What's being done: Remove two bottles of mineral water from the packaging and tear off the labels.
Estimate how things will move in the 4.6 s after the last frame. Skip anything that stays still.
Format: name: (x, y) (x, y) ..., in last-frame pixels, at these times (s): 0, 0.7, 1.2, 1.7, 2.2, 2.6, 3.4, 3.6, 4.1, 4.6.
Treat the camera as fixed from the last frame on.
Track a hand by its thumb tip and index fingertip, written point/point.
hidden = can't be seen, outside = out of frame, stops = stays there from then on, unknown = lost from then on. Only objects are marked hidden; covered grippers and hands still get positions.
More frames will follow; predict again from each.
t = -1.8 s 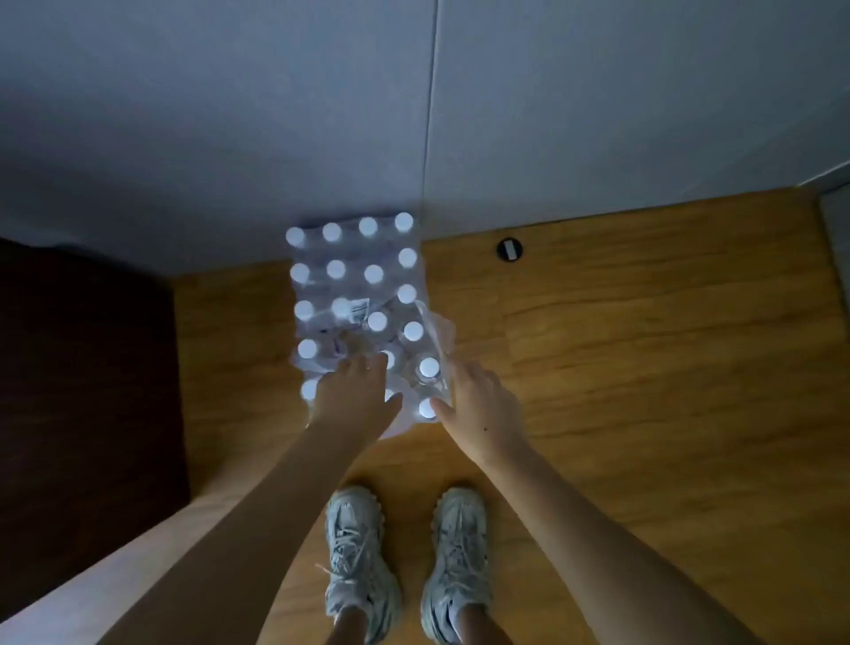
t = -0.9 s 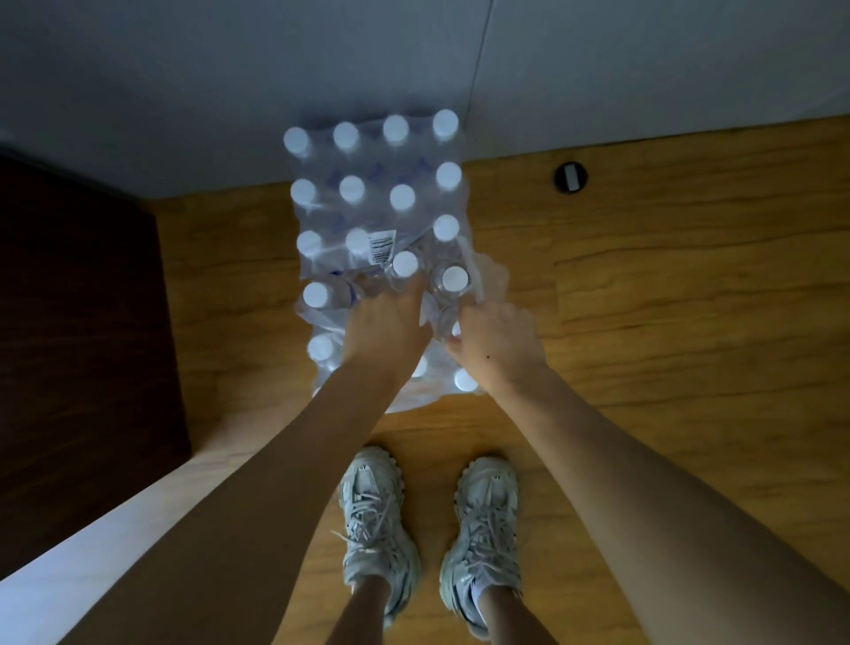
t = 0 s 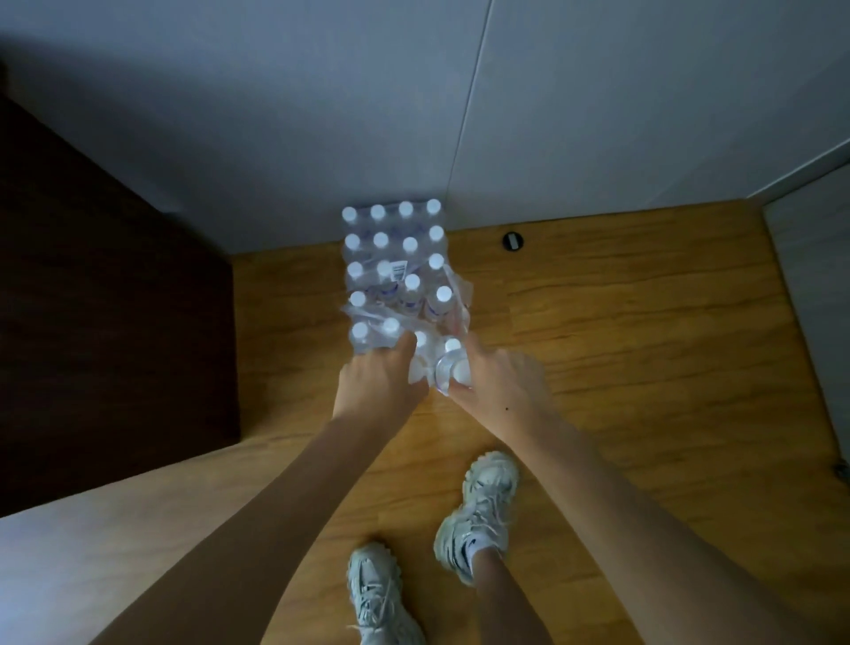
clear water bottle with white cap: (418, 362) (413, 428) (407, 420) (403, 417) (409, 443) (421, 448) (433, 446) (434, 446) (433, 447) (427, 462)
clear water bottle with white cap: (452, 364) (438, 434) (430, 426) (430, 434) (433, 459) stops
blue printed bottle label: hidden hidden (408, 427) (404, 424) (412, 446) (421, 444) (433, 437) (434, 437) (433, 437) (425, 445)
left hand: (416, 368)/(408, 349) (418, 424)/(409, 411) (412, 407)/(405, 403) (416, 428)/(405, 392) (416, 444)/(409, 420) (423, 449)/(410, 418) (430, 456)/(420, 436) (428, 451)/(420, 436) (419, 450)/(414, 449) (422, 456)/(431, 435)
right hand: (446, 371)/(459, 331) (431, 424)/(449, 416) (427, 405)/(441, 400) (431, 414)/(438, 389) (410, 457)/(416, 417) (412, 461)/(416, 421) (417, 455)/(434, 420) (420, 456)/(435, 424) (415, 455)/(434, 421) (423, 475)/(416, 440)

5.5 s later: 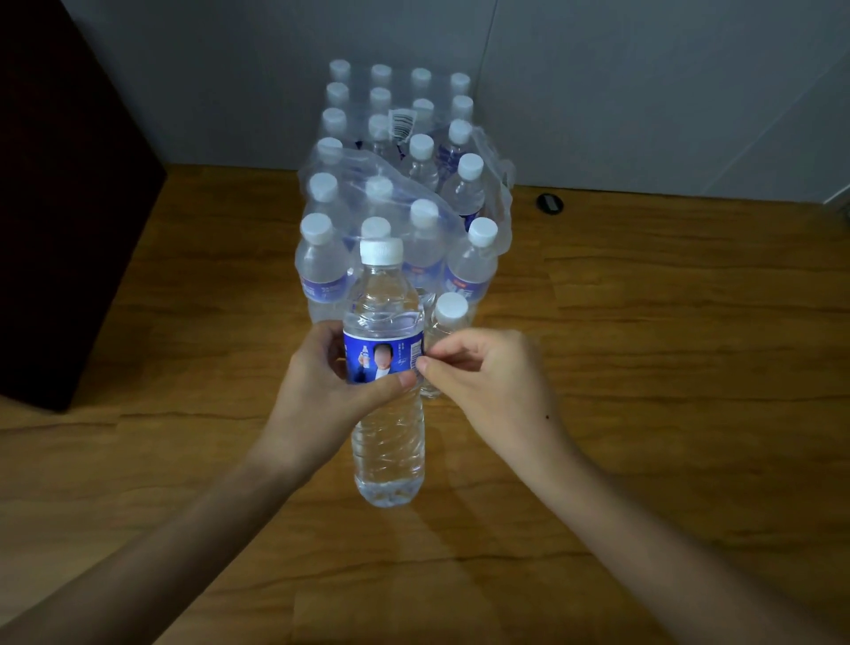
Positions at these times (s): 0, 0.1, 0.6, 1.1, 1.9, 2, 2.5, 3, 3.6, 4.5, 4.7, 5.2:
clear water bottle with white cap: (385, 376) (387, 376) (392, 375) (392, 378) (397, 372) (404, 376) (432, 389) (452, 372) (444, 359) (460, 368) (443, 368) (393, 359)
blue printed bottle label: (384, 358) (387, 361) (392, 360) (394, 357) (395, 354) (404, 361) (430, 378) (412, 358) (420, 383) (304, 422) (289, 452) (289, 452)
left hand: (417, 385)/(382, 326) (421, 389)/(381, 329) (423, 388)/(387, 326) (427, 388)/(393, 328) (429, 383)/(393, 321) (452, 392)/(401, 322) (433, 359)/(435, 308) (398, 361)/(395, 358) (424, 369)/(412, 386) (315, 386)/(323, 353) (391, 383)/(373, 314) (425, 387)/(397, 305)
right hand: (417, 361)/(415, 354) (423, 360)/(418, 359) (440, 361)/(433, 365) (450, 347)/(469, 329) (363, 423)/(396, 319) (368, 416)/(398, 326) (414, 436)/(423, 337) (427, 410)/(444, 329) (404, 387)/(449, 304) (432, 396)/(461, 313) (415, 403)/(444, 316) (395, 409)/(424, 313)

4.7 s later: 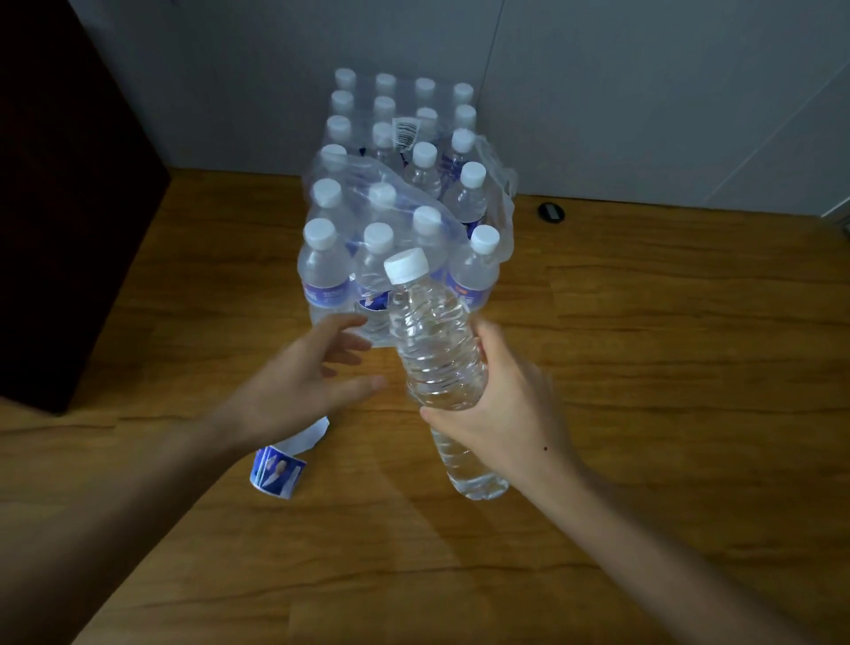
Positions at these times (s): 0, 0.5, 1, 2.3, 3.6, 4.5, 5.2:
clear water bottle with white cap: (445, 374) (395, 365) (364, 343) stops
clear water bottle with white cap: (454, 345) (454, 345) (446, 344) (473, 399) (442, 410) (452, 418) (467, 418)
blue printed bottle label: (432, 368) (432, 368) (439, 358) (471, 396) (439, 380) (445, 383) (456, 389)
left hand: (392, 389)/(375, 320) (426, 393)/(399, 311) (386, 359)/(358, 297) (471, 439)/(459, 348) (455, 423)/(422, 359) (465, 432)/(441, 367) (480, 451)/(462, 382)
right hand: (416, 409)/(446, 322) (395, 415)/(426, 319) (432, 340)/(451, 302) (467, 302)/(454, 281) (477, 365)/(471, 370) (472, 374)/(470, 367) (421, 427)/(434, 359)

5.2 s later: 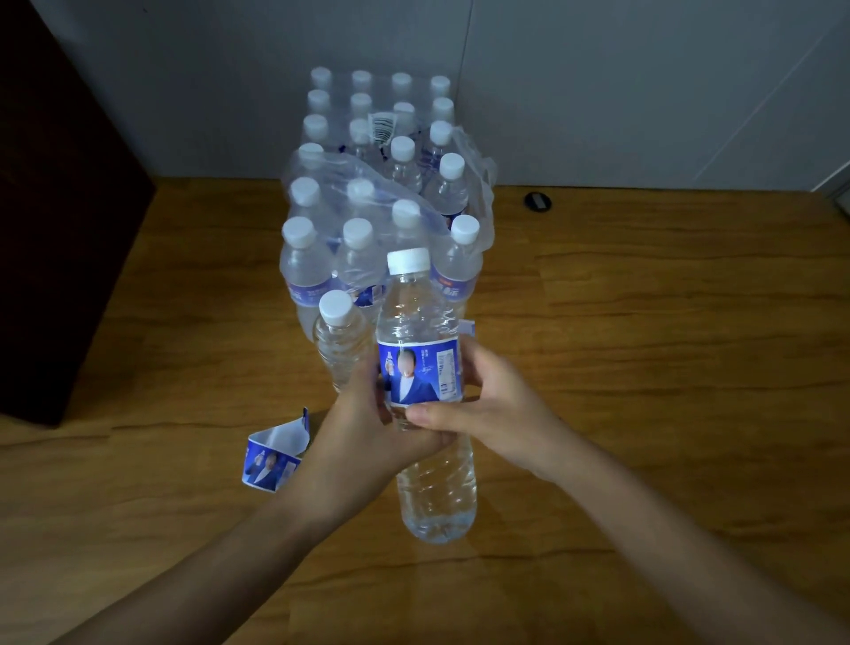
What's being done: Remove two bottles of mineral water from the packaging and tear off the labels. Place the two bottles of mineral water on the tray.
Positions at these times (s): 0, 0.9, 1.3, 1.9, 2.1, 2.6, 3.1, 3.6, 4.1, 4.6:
clear water bottle with white cap: (343, 342) (343, 342) (343, 342) (343, 342) (343, 342) (340, 329) (344, 320) outside hidden hidden
clear water bottle with white cap: (425, 396) (476, 377) (482, 376) (489, 368) (459, 360) (415, 340) (405, 336) (428, 120) hidden hidden
blue printed bottle label: (421, 371) (435, 364) (418, 389) (317, 450) (259, 486) (237, 516) stops
left hand: (462, 437)/(440, 369) (432, 379)/(414, 372) (445, 394)/(418, 358) (308, 438)/(318, 439) (290, 450)/(296, 414) (371, 353)/(350, 281) (379, 347)/(361, 298) (378, 188)/(330, 126) unknown
right hand: (402, 417)/(413, 349) (451, 403)/(446, 328) (436, 388)/(461, 334) (458, 383)/(480, 333) (430, 390)/(453, 330) (385, 366)/(414, 315) (375, 349)/(394, 303) (361, 153)/(406, 75) unknown

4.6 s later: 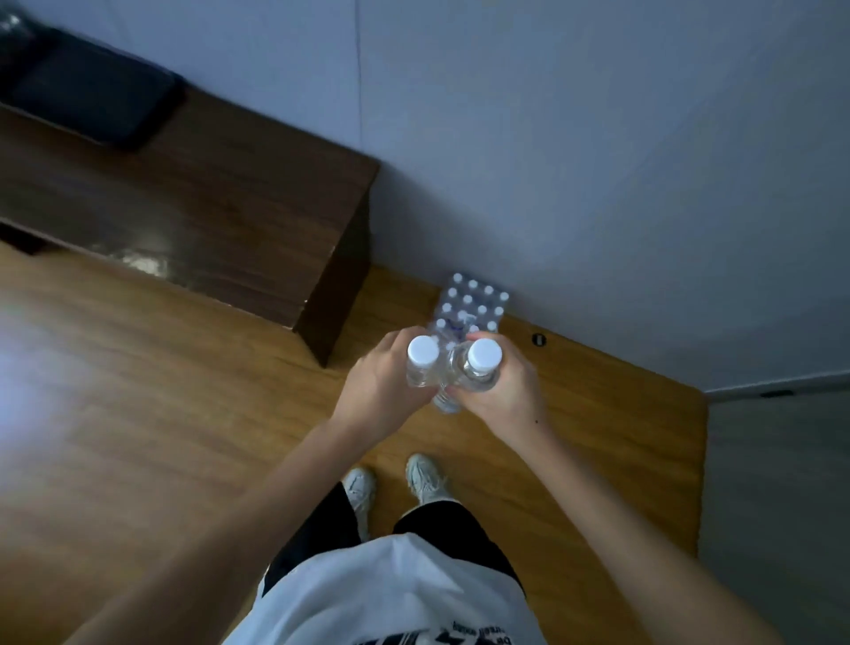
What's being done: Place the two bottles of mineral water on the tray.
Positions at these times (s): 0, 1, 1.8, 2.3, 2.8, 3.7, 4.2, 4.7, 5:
clear water bottle with white cap: (425, 364) outside outside outside outside outside outside outside outside
clear water bottle with white cap: (473, 368) outside outside outside outside outside outside outside outside
left hand: (441, 383)/(428, 336) outside outside outside outside outside outside outside outside
right hand: (441, 386)/(463, 342) outside outside outside outside outside outside outside outside

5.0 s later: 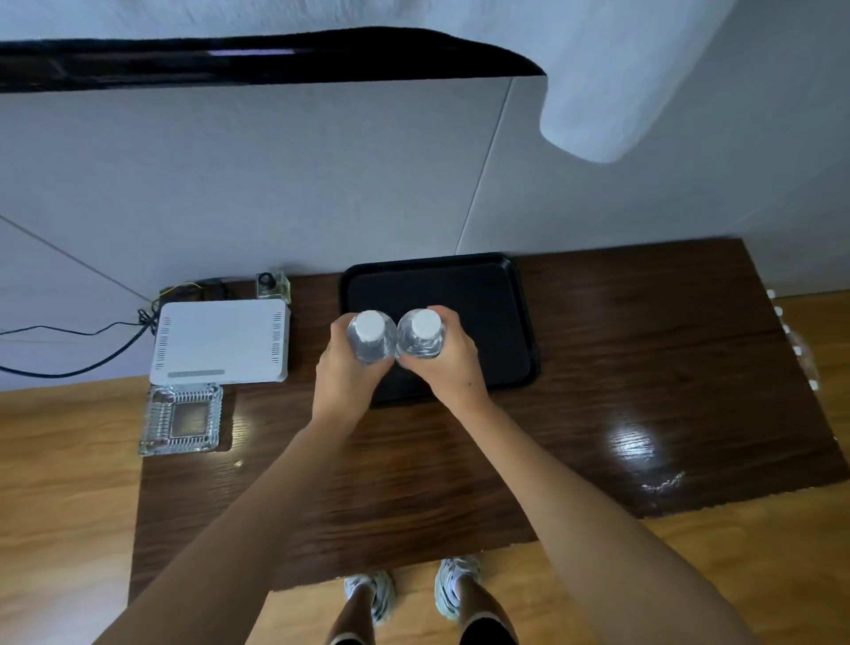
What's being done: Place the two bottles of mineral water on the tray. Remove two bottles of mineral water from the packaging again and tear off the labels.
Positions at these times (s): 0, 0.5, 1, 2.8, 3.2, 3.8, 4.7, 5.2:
clear water bottle with white cap: (372, 338) (369, 337) (365, 303) (601, 461) hidden hidden hidden hidden
clear water bottle with white cap: (421, 335) (414, 332) (410, 298) (644, 438) hidden hidden hidden hidden
left hand: (401, 352)/(361, 314) (396, 361)/(363, 323) (396, 329)/(365, 300) outside outside outside outside outside
right hand: (392, 356)/(422, 316) (388, 360)/(416, 317) (390, 328)/(414, 296) outside outside outside outside outside

